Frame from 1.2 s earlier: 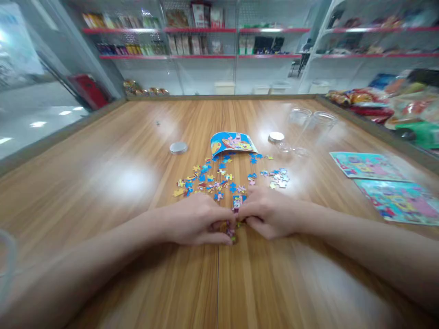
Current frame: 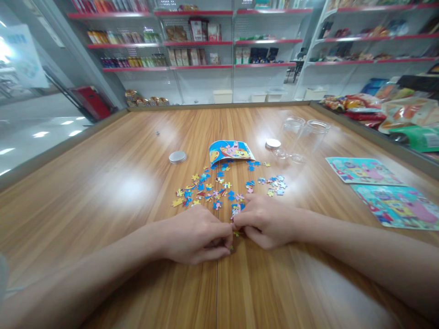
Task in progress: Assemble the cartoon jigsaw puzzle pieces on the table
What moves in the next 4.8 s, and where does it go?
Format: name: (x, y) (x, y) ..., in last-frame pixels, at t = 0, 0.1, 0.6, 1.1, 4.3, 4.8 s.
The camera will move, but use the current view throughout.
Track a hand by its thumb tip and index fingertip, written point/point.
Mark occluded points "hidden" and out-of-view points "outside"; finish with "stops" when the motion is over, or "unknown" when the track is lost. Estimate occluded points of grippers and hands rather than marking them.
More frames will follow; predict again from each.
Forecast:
left hand: (227, 251)/(228, 250) (228, 249)/(228, 248) (230, 251)/(231, 243) (226, 250)/(230, 243) (226, 272)/(249, 255) (232, 261)/(264, 265)
right hand: (248, 227)/(240, 235) (247, 227)/(241, 235) (247, 228)/(238, 236) (248, 228)/(239, 236) (247, 236)/(237, 237) (234, 251)/(251, 239)

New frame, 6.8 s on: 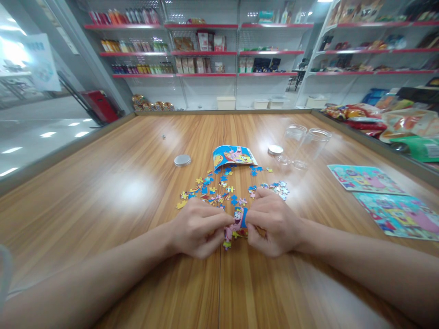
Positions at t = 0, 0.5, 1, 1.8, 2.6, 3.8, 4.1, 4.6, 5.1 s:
partly assembled cartoon puzzle section: (237, 227) (237, 229) (237, 229) (238, 230) (235, 226) (237, 218) stops
left hand: (222, 228)/(236, 228) (221, 235)/(233, 239) (221, 223)/(235, 226) (221, 229)/(240, 227) (220, 242)/(230, 250) (236, 285)/(242, 283) (237, 284)/(261, 270) (235, 266)/(266, 267) (236, 272)/(263, 262)
right hand: (250, 227)/(258, 233) (244, 220)/(244, 223) (244, 212)/(242, 212) (249, 216)/(244, 217) (250, 241)/(257, 245) (247, 291)/(257, 268) (240, 288)/(265, 268) (248, 271)/(256, 262) (241, 275)/(254, 269)

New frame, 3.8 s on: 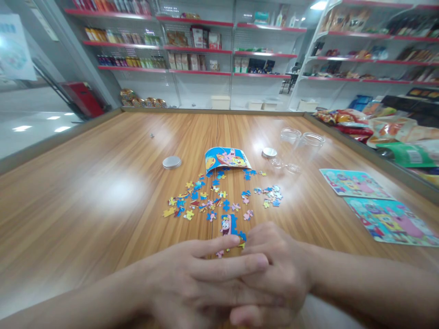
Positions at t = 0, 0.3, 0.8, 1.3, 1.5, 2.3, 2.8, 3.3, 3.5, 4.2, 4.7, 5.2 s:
left hand: (227, 305)/(233, 300) (228, 303)/(254, 286) (226, 284)/(259, 285) (226, 290)/(256, 279) (225, 287)/(252, 278) (221, 280)/(250, 269) (224, 289)/(244, 281) (223, 274)/(234, 276) (224, 278)/(237, 274) (222, 259)/(215, 262) (217, 281)/(195, 295) (219, 267)/(215, 271)
right hand: (238, 317)/(249, 285) (231, 312)/(258, 283) (240, 285)/(248, 274) (233, 290)/(246, 283) (229, 288)/(247, 280) (231, 280)/(247, 274) (235, 286)/(255, 276) (233, 270)/(246, 267) (229, 281)/(247, 266) (218, 287)/(246, 262) (218, 319)/(249, 280) (243, 245)/(260, 247)

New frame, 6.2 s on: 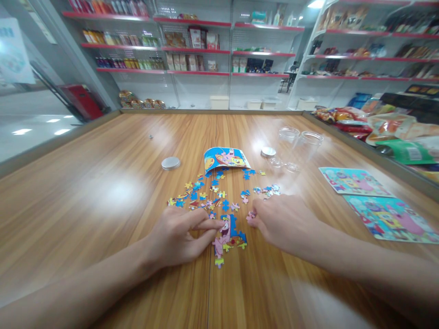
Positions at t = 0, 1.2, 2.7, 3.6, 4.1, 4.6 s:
pink jigsaw piece: (251, 216) (235, 219) (226, 231) (220, 237) stops
left hand: (214, 227)/(214, 231) (205, 240)/(217, 250) (219, 247)/(231, 241) (209, 239)/(223, 245) (204, 233)/(222, 241) (209, 229)/(224, 231)
right hand: (254, 217)/(262, 218) (247, 221)/(245, 219) (237, 250)/(242, 253) (239, 251)/(246, 256) stops

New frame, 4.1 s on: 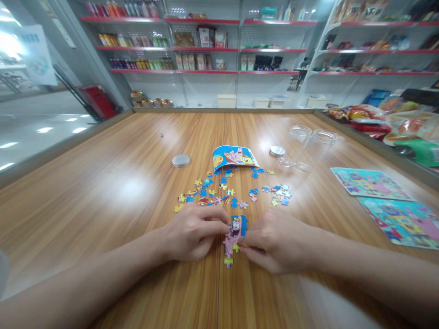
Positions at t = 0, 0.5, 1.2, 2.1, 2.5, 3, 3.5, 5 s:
left hand: (213, 229)/(231, 237) (219, 225)/(233, 227) (227, 224)/(227, 227) (223, 227)/(230, 231) (220, 242)/(223, 236) (224, 245)/(225, 233) (223, 243)/(225, 237) (221, 244)/(226, 251)
right hand: (249, 248)/(252, 253) (248, 247)/(255, 254) (254, 248)/(247, 243) (245, 239)/(252, 244) (245, 242)/(253, 247) (247, 242)/(251, 247) (245, 242)/(252, 247) (252, 232)/(268, 239)

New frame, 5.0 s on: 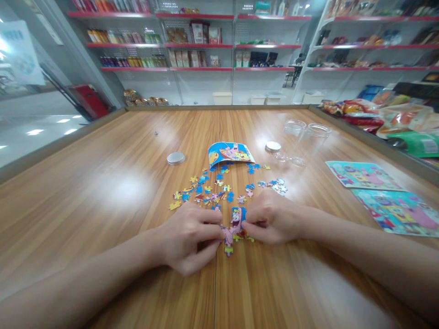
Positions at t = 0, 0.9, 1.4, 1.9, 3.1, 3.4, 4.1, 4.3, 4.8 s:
left hand: (217, 240)/(222, 247) (215, 246)/(223, 253) (217, 247)/(222, 254) (218, 248)/(225, 255) (214, 244)/(226, 250) (215, 244)/(227, 250) (209, 204)/(213, 197) (213, 207)/(212, 197) (207, 205)/(212, 191)
right hand: (248, 227)/(264, 233) (253, 235)/(265, 240) (254, 243)/(261, 248) (251, 242)/(241, 248) (249, 241)/(238, 247) (250, 241)/(241, 248) (249, 240)/(258, 246) stops

